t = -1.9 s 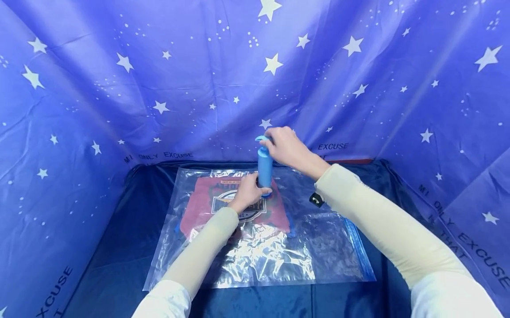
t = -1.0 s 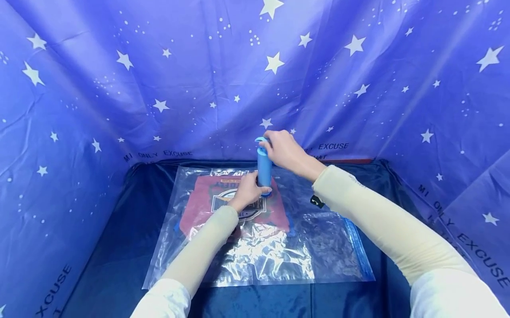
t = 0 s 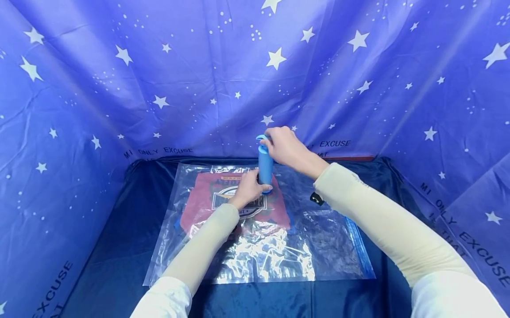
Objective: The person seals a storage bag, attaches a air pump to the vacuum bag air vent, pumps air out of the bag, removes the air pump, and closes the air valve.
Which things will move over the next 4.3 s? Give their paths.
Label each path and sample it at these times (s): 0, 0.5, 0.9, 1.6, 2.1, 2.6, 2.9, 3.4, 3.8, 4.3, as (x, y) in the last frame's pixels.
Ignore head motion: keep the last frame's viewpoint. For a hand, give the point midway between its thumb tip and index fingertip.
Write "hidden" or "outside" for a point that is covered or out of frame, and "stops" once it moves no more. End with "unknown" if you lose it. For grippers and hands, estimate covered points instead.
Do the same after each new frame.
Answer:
right hand: (269, 140) (273, 88) (268, 142) (267, 123) (270, 101) (270, 122) (269, 138) (269, 93) (268, 137) (273, 88)

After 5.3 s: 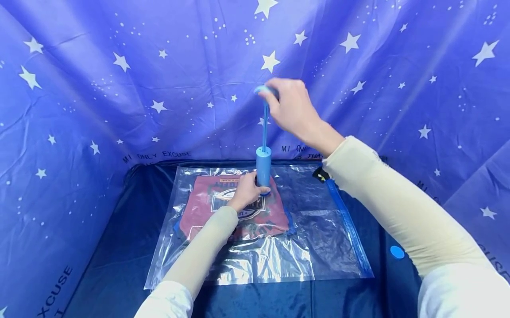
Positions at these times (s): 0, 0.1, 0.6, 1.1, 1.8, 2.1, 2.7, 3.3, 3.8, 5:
right hand: (266, 98) (264, 117) (264, 113) (265, 125) (265, 86) (264, 128) (264, 93) (265, 143) (265, 88) (263, 106)

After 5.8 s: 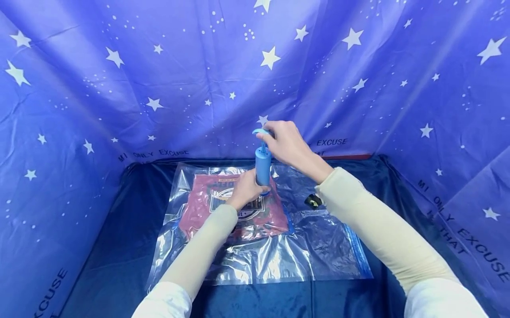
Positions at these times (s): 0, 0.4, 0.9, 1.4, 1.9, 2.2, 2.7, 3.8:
right hand: (266, 136) (265, 101) (265, 84) (266, 143) (266, 125) (265, 138) (265, 141) unknown

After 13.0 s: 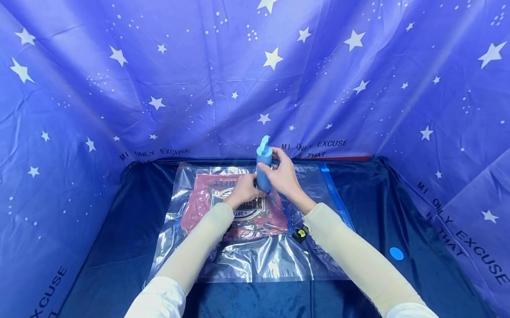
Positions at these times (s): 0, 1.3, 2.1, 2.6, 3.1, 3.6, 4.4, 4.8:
blue hand air pump: (264, 166) (263, 165) (265, 166) (264, 167) (268, 167) (271, 167) (284, 168) (289, 168)
left hand: (271, 187) (271, 187) (272, 187) (271, 188) (272, 187) (267, 188) (173, 205) (172, 218)
right hand: (270, 155) (269, 155) (272, 156) (271, 156) (273, 156) (276, 155) (289, 156) (293, 158)

